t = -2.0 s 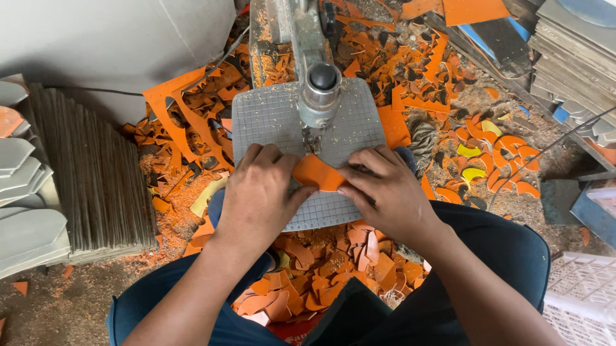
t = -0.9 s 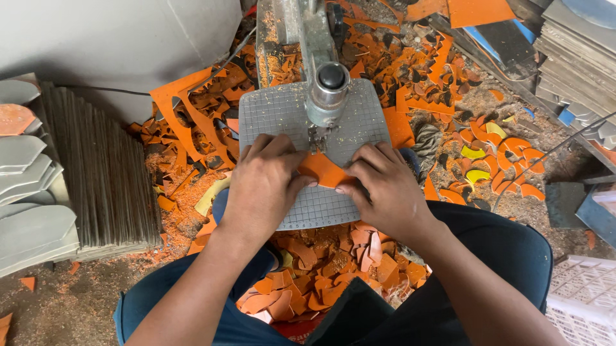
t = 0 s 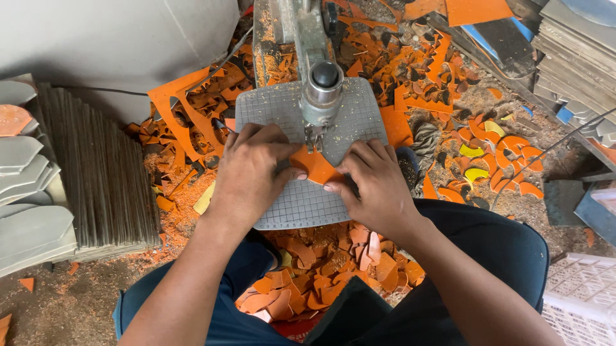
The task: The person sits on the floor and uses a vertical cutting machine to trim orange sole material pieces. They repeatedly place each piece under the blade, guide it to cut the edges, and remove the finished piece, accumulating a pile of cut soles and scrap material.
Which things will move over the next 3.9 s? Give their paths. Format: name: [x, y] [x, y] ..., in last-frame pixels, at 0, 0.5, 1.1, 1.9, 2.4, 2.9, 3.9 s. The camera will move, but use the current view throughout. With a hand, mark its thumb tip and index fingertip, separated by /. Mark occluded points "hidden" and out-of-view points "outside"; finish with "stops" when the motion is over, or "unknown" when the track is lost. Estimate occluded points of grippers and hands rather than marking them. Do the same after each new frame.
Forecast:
curved orange sole piece: [315, 164] [311, 161] [304, 156] [301, 150] [300, 147] [323, 159] [330, 162]
left hand: [302, 179]/[301, 149] [294, 173]/[298, 144] [287, 169]/[294, 140] [284, 161]/[294, 130] [284, 157]/[294, 124] [314, 183]/[307, 145] [334, 191]/[318, 151]
right hand: [328, 186]/[343, 174] [324, 184]/[339, 173] [314, 181]/[329, 168] [305, 176]/[323, 165] [305, 172]/[324, 165] [325, 186]/[348, 170] [342, 192]/[362, 145]

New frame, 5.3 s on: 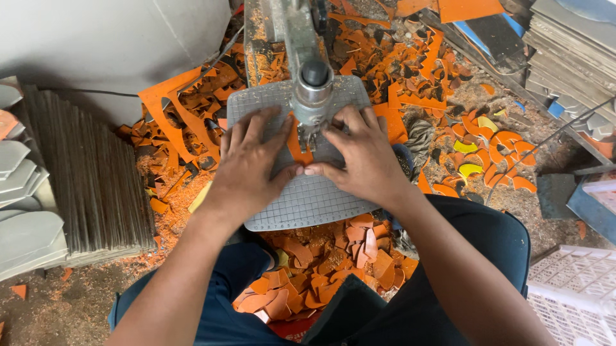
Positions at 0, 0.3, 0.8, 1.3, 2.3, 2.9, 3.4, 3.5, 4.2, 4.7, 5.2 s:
curved orange sole piece: [299, 145] [299, 145] [299, 142] [297, 141] [297, 137] [297, 133] [336, 113] [335, 115] [433, 179] hidden hidden
left hand: [302, 175]/[286, 120] [312, 173]/[288, 128] [311, 173]/[291, 126] [308, 173]/[294, 124] [305, 170]/[295, 124] [299, 164]/[295, 121] [264, 128]/[265, 99] [261, 131]/[262, 103] [286, 169]/[279, 166] [293, 188]/[277, 187] [293, 188]/[279, 184]
right hand: [307, 174]/[324, 131] [343, 153]/[325, 132] [343, 151]/[326, 134] [342, 150]/[325, 132] [344, 150]/[330, 133] [342, 147]/[332, 132] [335, 133]/[346, 126] [336, 135]/[347, 129] [419, 193]/[437, 187] [322, 216]/[332, 207] [321, 212]/[330, 208]

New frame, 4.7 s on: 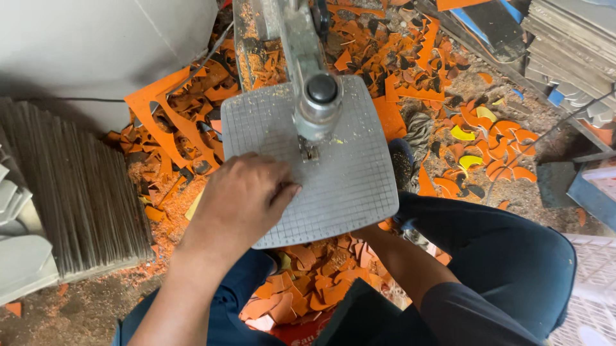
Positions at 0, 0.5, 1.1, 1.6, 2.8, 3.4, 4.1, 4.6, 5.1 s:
curved orange sole piece: hidden hidden [341, 185] [339, 173] [323, 184] [320, 176] [319, 172] stops
left hand: [293, 190]/[278, 190] [294, 191]/[280, 187] [303, 186]/[297, 191] [315, 199]/[301, 186] [288, 193]/[278, 191] [300, 181]/[288, 168] [303, 180]/[294, 162] [299, 178]/[292, 161] [299, 181]/[291, 156]
right hand: [319, 211]/[328, 202] [319, 207]/[327, 203] [364, 169]/[354, 171] [362, 176]/[358, 168] [342, 204]/[344, 172] [338, 205]/[335, 171] [334, 200]/[334, 170] [331, 199]/[332, 169] [327, 198]/[333, 175]

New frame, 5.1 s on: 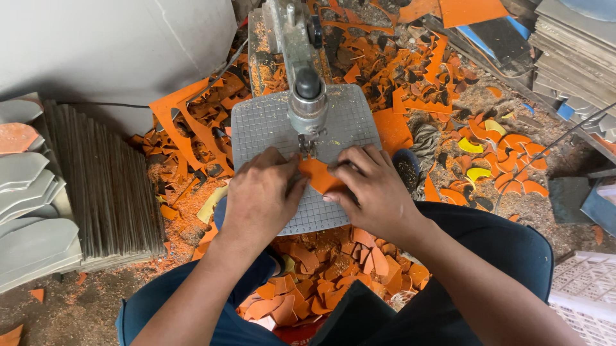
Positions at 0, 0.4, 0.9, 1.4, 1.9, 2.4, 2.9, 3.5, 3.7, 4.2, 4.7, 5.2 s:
curved orange sole piece: [320, 175] [322, 175] [319, 174] [314, 172] [311, 169] [310, 167] [310, 168] [309, 167] [308, 167] [306, 164] [304, 162] [302, 159]
left hand: [302, 183]/[296, 160] [315, 189]/[295, 156] [309, 189]/[293, 150] [305, 186]/[295, 144] [301, 182]/[294, 144] [301, 179]/[297, 139] [302, 176]/[291, 141] [315, 195]/[293, 144] [316, 195]/[294, 145] [311, 193]/[296, 139] [308, 192]/[300, 140] [303, 186]/[299, 134]
right hand: [327, 199]/[334, 178] [322, 200]/[340, 165] [318, 199]/[338, 172] [308, 197]/[332, 171] [302, 195]/[330, 174] [301, 193]/[328, 175] [316, 198]/[333, 167] [322, 185]/[327, 140] [319, 186]/[327, 139] [317, 187]/[324, 140] [314, 186]/[327, 143] [309, 184]/[328, 143]

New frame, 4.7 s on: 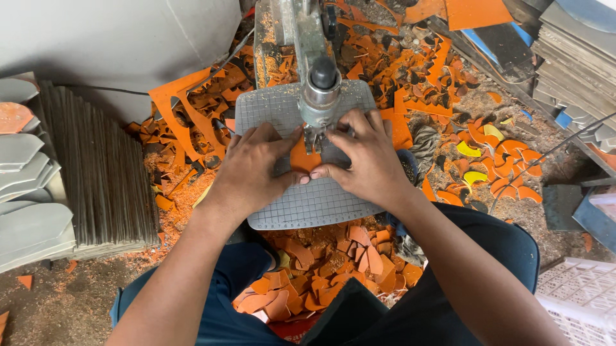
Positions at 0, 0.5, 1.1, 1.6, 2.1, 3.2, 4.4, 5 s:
curved orange sole piece: [304, 157] [302, 153] [300, 151] [298, 148] [298, 145] [294, 138] [291, 134] [345, 104]
left hand: [308, 188]/[301, 134] [302, 181]/[300, 128] [298, 174]/[293, 135] [297, 171]/[290, 134] [298, 170]/[290, 131] [292, 158]/[287, 125] [290, 153]/[279, 123] [267, 127]/[263, 113]
right hand: [314, 182]/[328, 139] [309, 179]/[329, 138] [309, 176]/[325, 141] [349, 155]/[329, 139] [348, 152]/[327, 138] [346, 151]/[332, 137] [342, 149]/[336, 140] [362, 116]/[369, 115]

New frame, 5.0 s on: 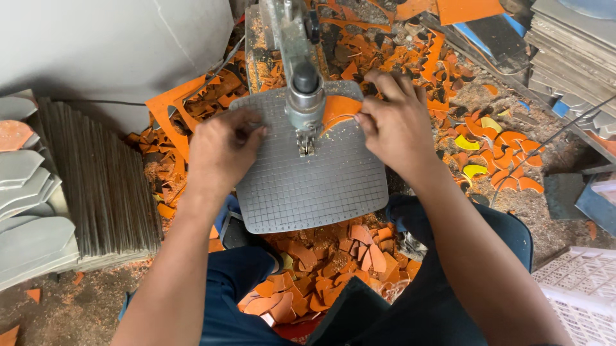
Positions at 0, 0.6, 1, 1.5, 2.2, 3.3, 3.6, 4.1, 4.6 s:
curved orange sole piece: [340, 108] [460, 119] hidden hidden hidden hidden hidden hidden hidden
curved orange sole piece: hidden hidden hidden hidden hidden [335, 194] [332, 190] [321, 177] [319, 173]
left hand: [263, 132]/[259, 118] [264, 151]/[264, 142] [285, 171]/[276, 168] [295, 172]/[279, 169] [295, 171]/[278, 166] [311, 194]/[297, 182] [307, 193]/[298, 173] [303, 179]/[298, 159] [301, 174]/[297, 153]
right hand: [357, 118]/[364, 117] [469, 134]/[490, 114] [350, 245]/[349, 227] [331, 248]/[335, 236] [318, 255]/[323, 253] [351, 185]/[358, 168] [344, 220]/[341, 180] [330, 204]/[331, 168] [329, 198]/[328, 164]

